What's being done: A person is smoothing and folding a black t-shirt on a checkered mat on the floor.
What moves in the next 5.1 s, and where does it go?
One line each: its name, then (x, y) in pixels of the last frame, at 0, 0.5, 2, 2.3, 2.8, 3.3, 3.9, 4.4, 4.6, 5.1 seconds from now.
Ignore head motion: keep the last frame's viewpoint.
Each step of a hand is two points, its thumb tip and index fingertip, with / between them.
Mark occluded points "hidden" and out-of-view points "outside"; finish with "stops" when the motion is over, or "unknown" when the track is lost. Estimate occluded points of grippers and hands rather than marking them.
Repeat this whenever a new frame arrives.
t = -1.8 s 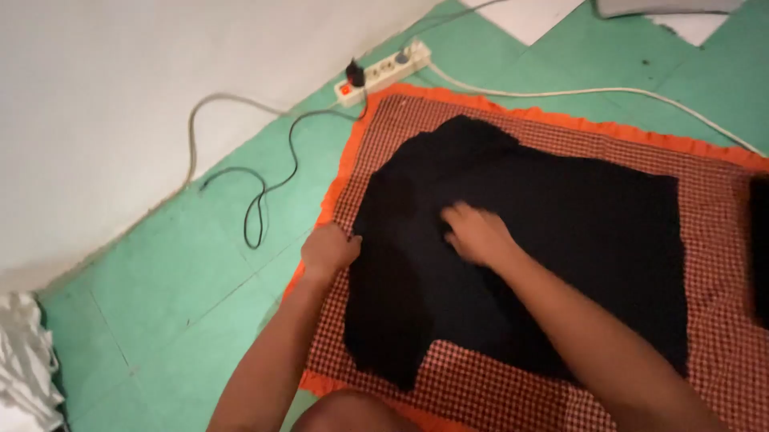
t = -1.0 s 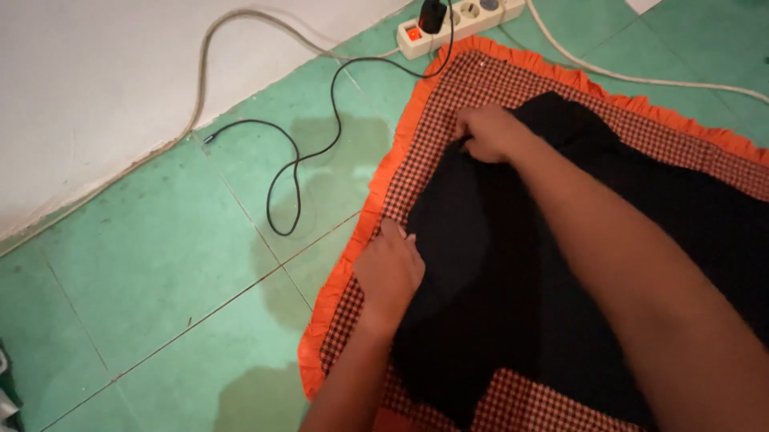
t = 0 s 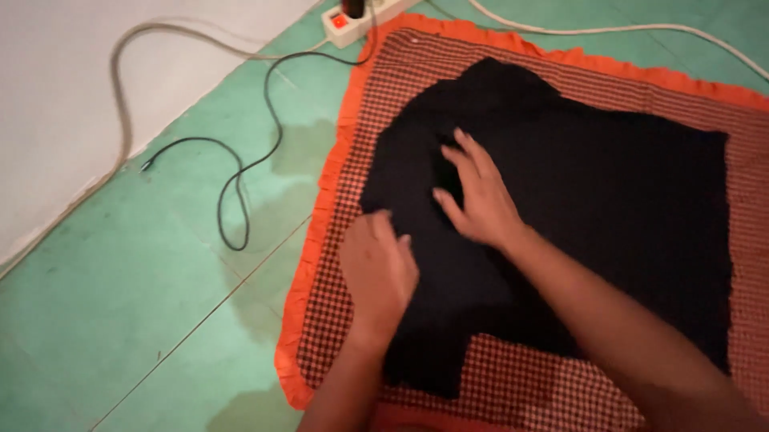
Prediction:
black t-shirt: (547, 226) (554, 225) (595, 233) (565, 224) (600, 235) (596, 231) (571, 234) (565, 240) (559, 233) (570, 243)
left hand: (409, 238)/(387, 214) (480, 294)/(456, 223) (710, 158)/(731, 151) (687, 180)/(715, 180) outside/(754, 162) (740, 265)/(743, 221) (626, 389)/(641, 348) (498, 348)/(487, 329) (474, 333)/(465, 304) (464, 327)/(460, 318)
right hand: (436, 190)/(443, 147) (609, 319)/(645, 252) (642, 305)/(643, 278) (681, 308)/(703, 299) (692, 309)/(722, 300) (735, 297)/(740, 289) (663, 356)/(677, 336) (672, 354)/(679, 335) (681, 348)/(684, 338) (691, 353)/(681, 337)

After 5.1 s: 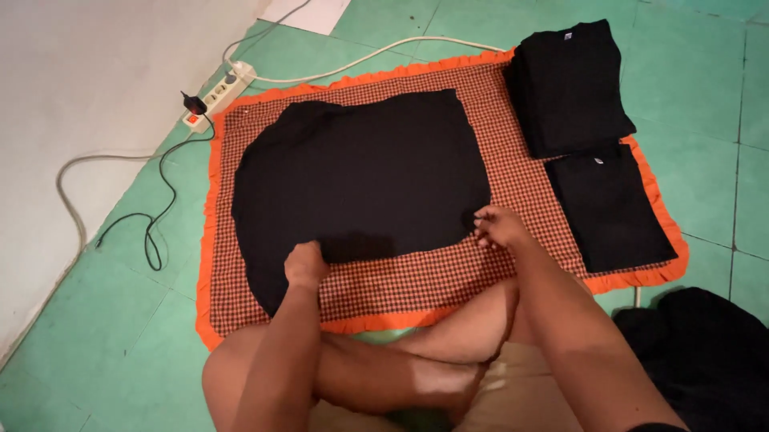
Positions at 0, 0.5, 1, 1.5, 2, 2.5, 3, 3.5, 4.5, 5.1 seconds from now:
left hand: (317, 261)/(318, 259) (306, 267)/(300, 268) (247, 235)/(230, 230) (230, 243)/(230, 247) (234, 215)/(231, 219) (231, 218)/(224, 226) (230, 218)/(219, 223) (273, 188)/(256, 183) (379, 232)/(351, 196) (355, 223)/(335, 191)
right hand: (478, 223)/(475, 216) (496, 234)/(494, 228) (483, 216)/(490, 226) (483, 224)/(491, 228) (480, 229)/(488, 229) (490, 228)/(504, 227) (493, 243)/(507, 241) (446, 200)/(471, 171) (449, 236)/(480, 197) (423, 219)/(441, 175)

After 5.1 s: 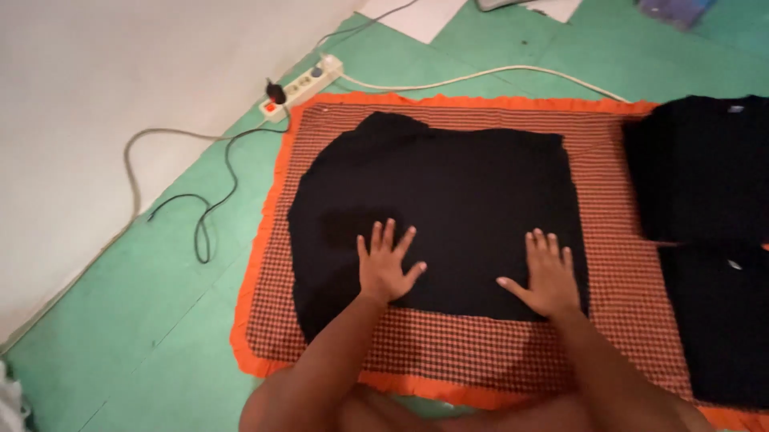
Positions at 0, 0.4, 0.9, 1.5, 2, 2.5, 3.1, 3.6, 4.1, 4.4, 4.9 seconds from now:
black t-shirt: (435, 222) (435, 223) (422, 215) (398, 209) (401, 219) (422, 227) (426, 217) (431, 215) (433, 218) (433, 216) (440, 220)
left hand: (422, 267)/(408, 227) (307, 220)/(305, 219) (312, 256)/(310, 239) (301, 280)/(300, 259) (307, 282)/(297, 278) (323, 237)/(313, 206) (410, 218)/(411, 190) (426, 221)/(422, 187) (446, 261)/(435, 209) (448, 264)/(438, 209) (475, 299)/(450, 250)
right hand: (499, 281)/(530, 235) (498, 262)/(526, 230) (339, 196)/(326, 182) (310, 176)/(308, 149) (342, 325)/(325, 303) (331, 321)/(324, 280) (324, 321)/(318, 291) (405, 282)/(406, 263) (495, 308)/(519, 237) (548, 327)/(572, 257) (492, 265)/(530, 225)

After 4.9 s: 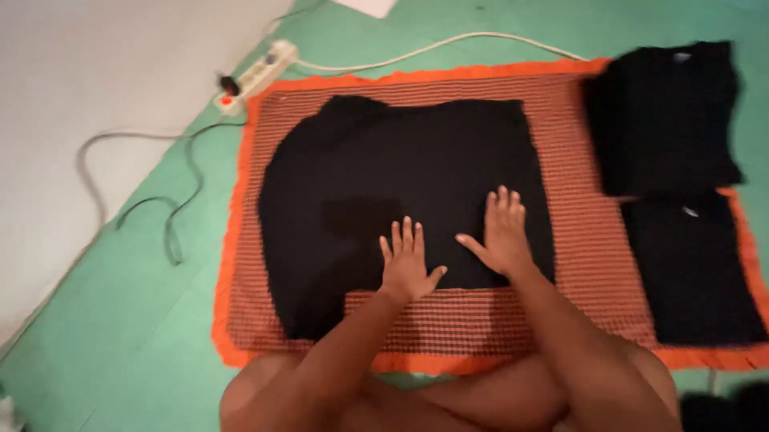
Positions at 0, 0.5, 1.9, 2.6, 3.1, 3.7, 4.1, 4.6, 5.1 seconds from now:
black t-shirt: (405, 198) (404, 196) (400, 192) (399, 197) (398, 198) (401, 198) (400, 197) (401, 176) (404, 167)
left hand: (444, 272)/(418, 227) (309, 242)/(265, 237) (342, 281)/(348, 266) (347, 284)/(338, 280) (343, 282)/(340, 283) (345, 282)/(336, 279) (325, 284)/(316, 284) (303, 233)/(304, 240) (310, 207)/(316, 207)
right hand: (458, 237)/(493, 194) (475, 250)/(502, 206) (539, 288)/(563, 256) (552, 278)/(546, 270) (534, 280)/(533, 267) (533, 286)/(527, 262) (541, 271)/(532, 262) (552, 226)/(546, 217) (552, 199)/(546, 204)

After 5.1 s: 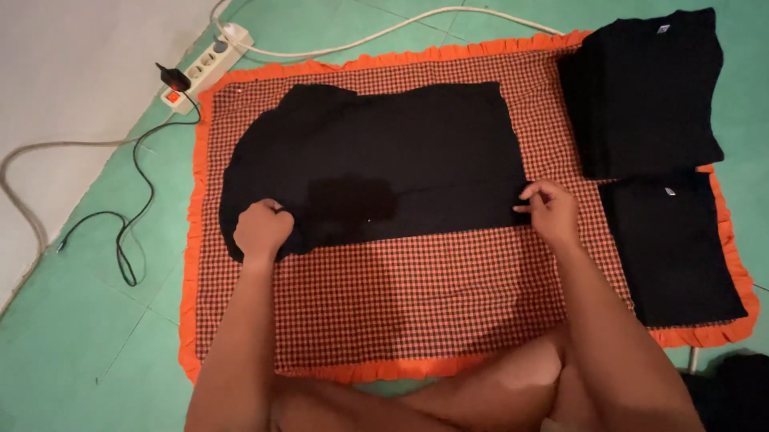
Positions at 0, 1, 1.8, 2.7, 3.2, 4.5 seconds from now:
black t-shirt: (375, 166) (372, 166) (373, 164) (378, 164) (361, 169) (350, 173)
left hand: (275, 216)/(281, 215) (289, 209)/(287, 200) (304, 227)/(276, 199) (271, 228)/(269, 217) (282, 258)/(256, 226) (232, 249)/(233, 229)
right hand: (532, 191)/(526, 197) (507, 205)/(506, 183) (506, 210)/(509, 182) (436, 242)/(429, 219) (297, 225)/(295, 217) (264, 181)/(257, 166)

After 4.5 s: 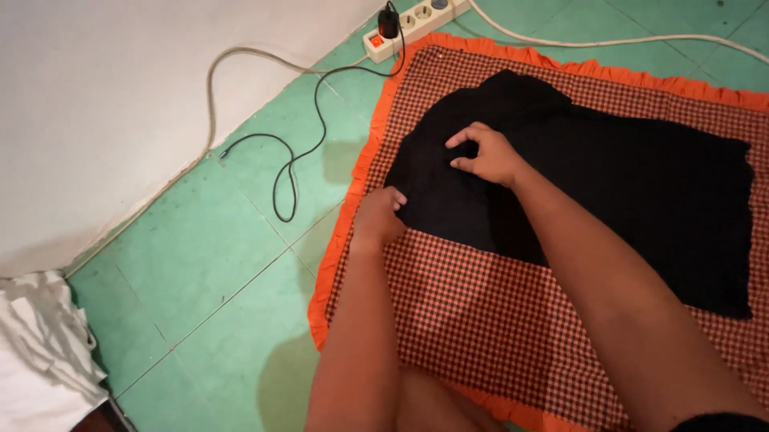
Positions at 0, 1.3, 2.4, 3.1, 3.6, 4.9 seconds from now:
left hand: (396, 223)/(402, 202) (380, 208)/(386, 201) (383, 205)/(376, 208) (487, 200)/(497, 182) (516, 209)/(517, 195) (525, 194)/(511, 187)
right hand: (453, 164)/(451, 145) (488, 137)/(470, 106) (487, 140)/(465, 108) (672, 237)/(675, 211) (717, 278)/(723, 256) (725, 266)/(734, 238)

